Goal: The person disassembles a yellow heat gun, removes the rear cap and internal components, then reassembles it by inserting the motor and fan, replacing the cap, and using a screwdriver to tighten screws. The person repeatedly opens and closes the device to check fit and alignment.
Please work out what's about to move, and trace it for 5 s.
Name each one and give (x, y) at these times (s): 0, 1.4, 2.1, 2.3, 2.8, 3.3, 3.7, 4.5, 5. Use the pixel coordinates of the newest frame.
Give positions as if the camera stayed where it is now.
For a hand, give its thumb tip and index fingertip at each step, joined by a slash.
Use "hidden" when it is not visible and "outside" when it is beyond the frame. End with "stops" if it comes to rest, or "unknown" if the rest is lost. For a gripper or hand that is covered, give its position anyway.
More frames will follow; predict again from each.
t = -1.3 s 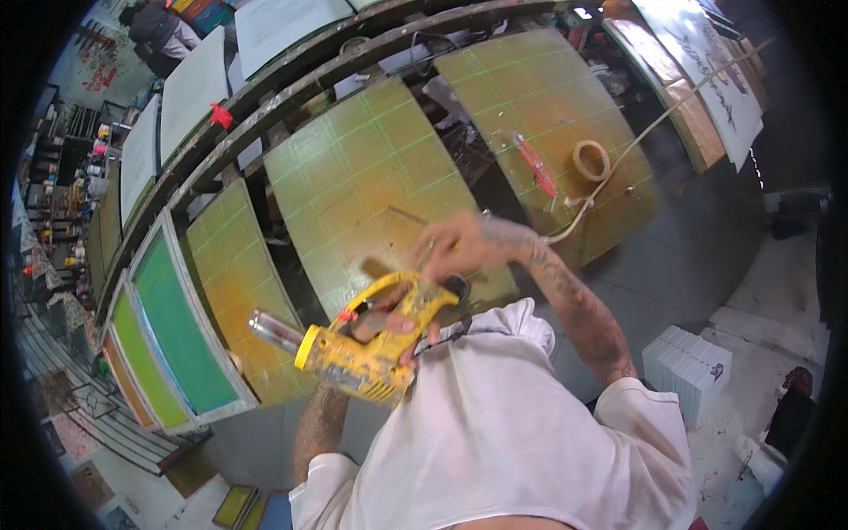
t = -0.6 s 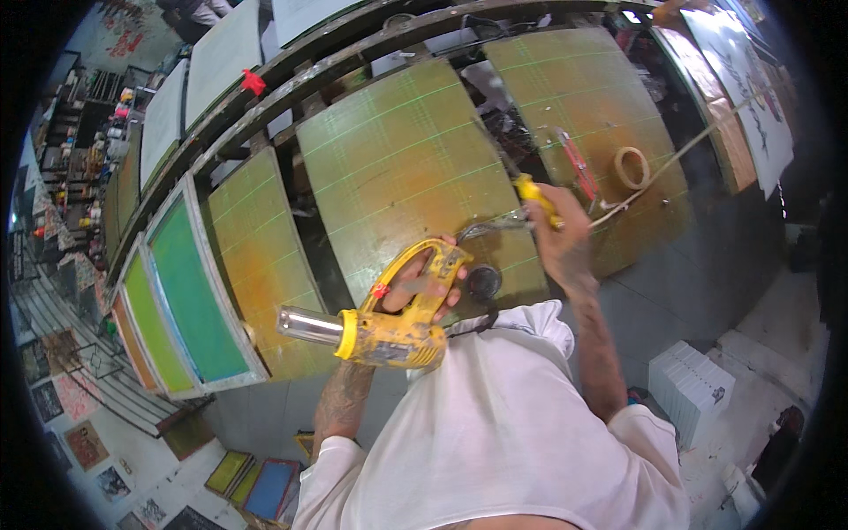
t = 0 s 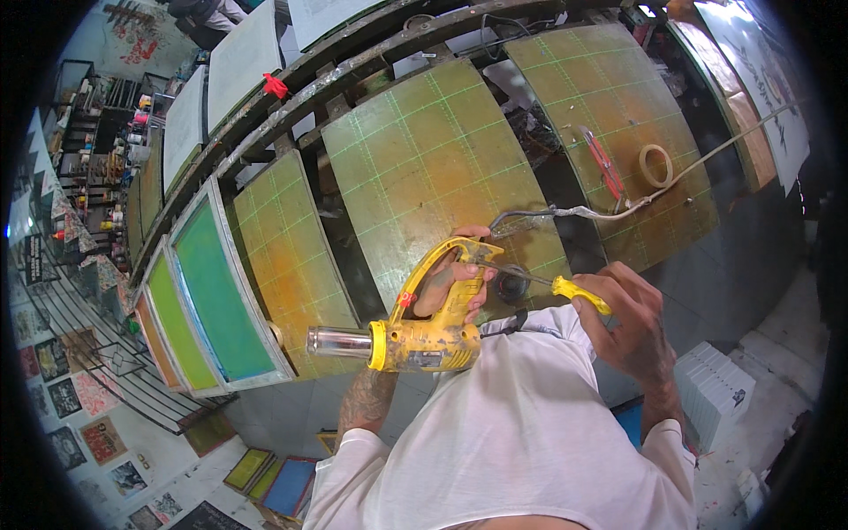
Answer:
yellow heat gun: (425, 341) (433, 346) (422, 352) (424, 352) (432, 350) stops
yellow-handled screwdriver: (563, 286) (571, 307) (559, 311) (566, 317) (566, 312) (562, 307) (558, 306) (561, 297) (552, 304)
left hand: (479, 271)/(483, 239) (468, 269)/(463, 244) (478, 266)/(474, 250) (484, 275)/(479, 259) (487, 267)/(481, 249) (490, 272)/(484, 251) (486, 272)/(483, 250) (490, 268)/(482, 254) (485, 268)/(476, 253)
right hand: (583, 302)/(582, 282) (566, 344)/(588, 294) (569, 337)/(572, 325) (561, 325)/(577, 320) (558, 325)/(566, 317) (555, 320)/(560, 303) (553, 316)/(559, 308) (562, 305)/(566, 294) (548, 311)/(551, 304)

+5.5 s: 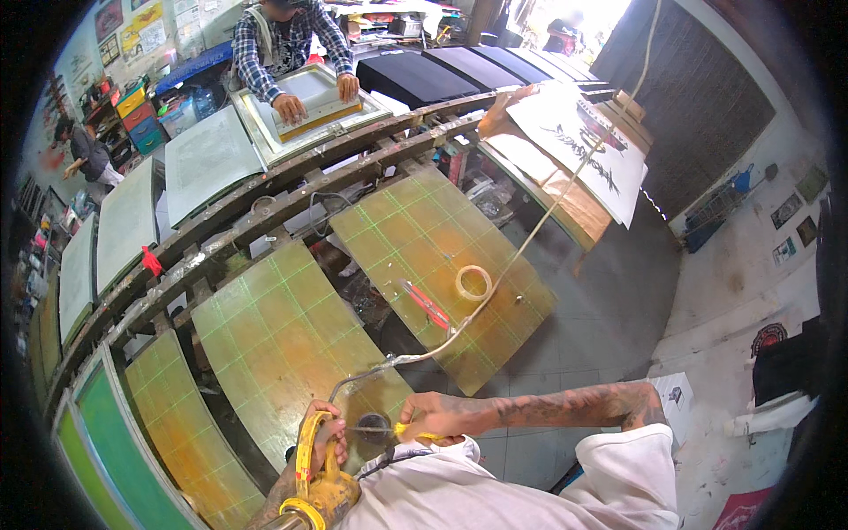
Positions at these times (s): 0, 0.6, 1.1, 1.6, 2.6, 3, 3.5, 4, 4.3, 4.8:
yellow heat gun: (325, 496) (327, 498) (343, 494) (326, 485) (260, 449) (256, 446) (257, 452) (260, 456) (268, 455) (273, 457)
yellow-handled screwdriver: (401, 431) (400, 429) (354, 459) (396, 422) (391, 438) stops
round black rear cap: (375, 429) (375, 429) (375, 429) (375, 429) (370, 432) (352, 432) (331, 427) (312, 457) (317, 448) (330, 448)
left hand: (343, 422)/(333, 410) (344, 419)/(334, 410) (351, 412)/(343, 403) (312, 404)/(319, 404) (272, 371)/(277, 385) (263, 360)/(274, 373) (249, 360)/(260, 370) (247, 347)/(262, 359) (245, 345)/(262, 361) (244, 341)/(265, 361)
right hand: (404, 433)/(407, 425) (404, 427)/(415, 421) (405, 413)/(426, 420) (434, 401)/(440, 397) (390, 443)/(363, 418) (372, 441)/(342, 419) (349, 449)/(327, 413) (340, 480)/(298, 423) (340, 479)/(304, 414) (352, 469)/(311, 421)

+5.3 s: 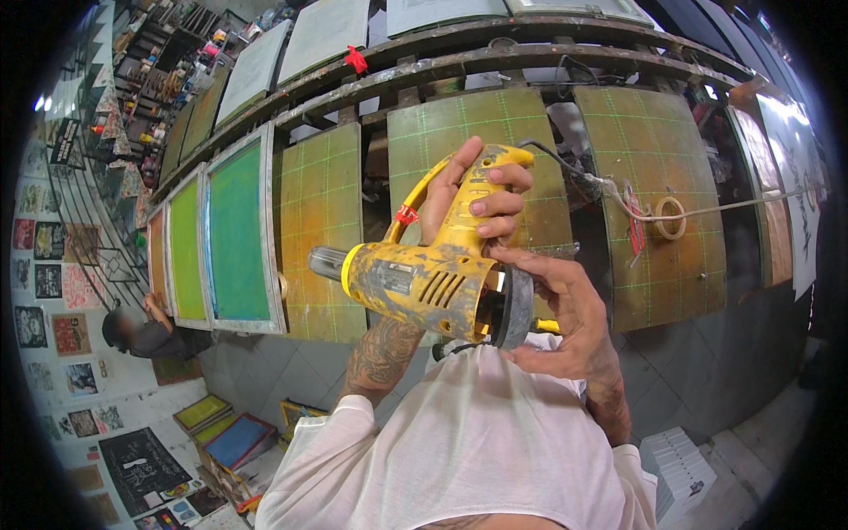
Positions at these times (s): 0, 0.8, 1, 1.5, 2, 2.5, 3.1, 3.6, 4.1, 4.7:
yellow heat gun: (423, 281) (440, 290) (452, 296) (502, 348) (526, 358) (507, 367) (495, 380) (450, 394) (423, 387) (438, 383)
round black rear cap: (514, 307) (531, 309) (545, 310) (587, 356) (580, 370) (570, 377) (564, 384) (548, 381) (530, 384) (538, 377)
left hand: (472, 139)/(491, 168) (482, 142)/(500, 171) (493, 150)/(508, 148) (454, 280)/(431, 157) (458, 358)/(468, 175) (439, 375)/(487, 164) (445, 395)/(468, 175) (438, 400)/(445, 218) (439, 384)/(469, 340) (472, 381)/(530, 287)
right hand: (504, 352)/(521, 257) (518, 345)/(527, 263) (521, 349)/(528, 263) (541, 411)/(562, 327) (536, 426)/(552, 341) (535, 426)/(541, 347) (532, 432)/(545, 363) (521, 425)/(518, 343) (524, 422)/(514, 334) (533, 415)/(530, 318)

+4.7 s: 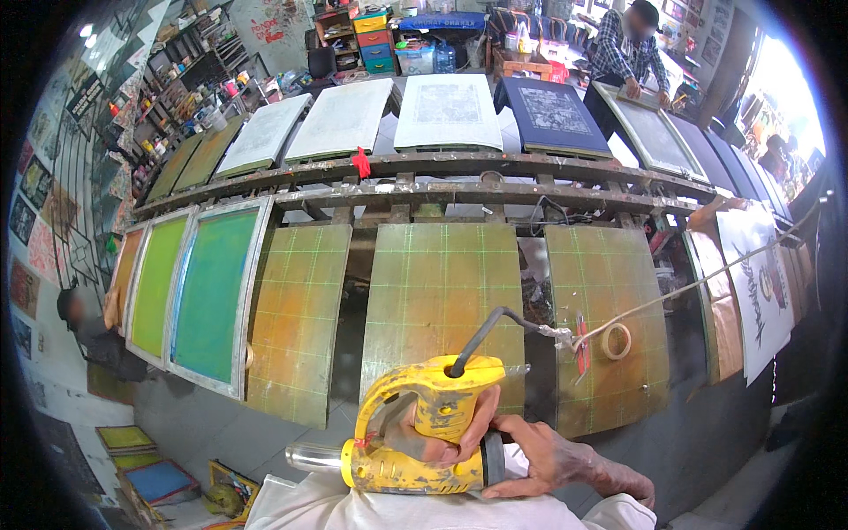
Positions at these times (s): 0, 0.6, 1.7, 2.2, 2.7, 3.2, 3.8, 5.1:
yellow heat gun: (417, 461) (422, 461) (409, 478) (408, 475) (403, 461) (396, 467) (396, 466) (405, 470)
round black rear cap: (493, 460) (499, 446) (487, 467) (515, 457) (476, 449) (475, 457) (481, 459) (498, 460)
left hand: (441, 462)/(491, 398) (462, 456)/(470, 427) (449, 482)/(446, 451) (436, 480)/(435, 448) (391, 436)/(399, 407) (383, 444)/(400, 413) (393, 445)/(411, 414) (386, 448)/(400, 420)
right hand: (484, 495)/(484, 422) (487, 467)/(494, 427) (493, 498)/(492, 451) (509, 496)/(484, 434) (472, 496)/(472, 421) (483, 502)/(462, 444) (488, 502)/(472, 444) (503, 510)/(485, 422)

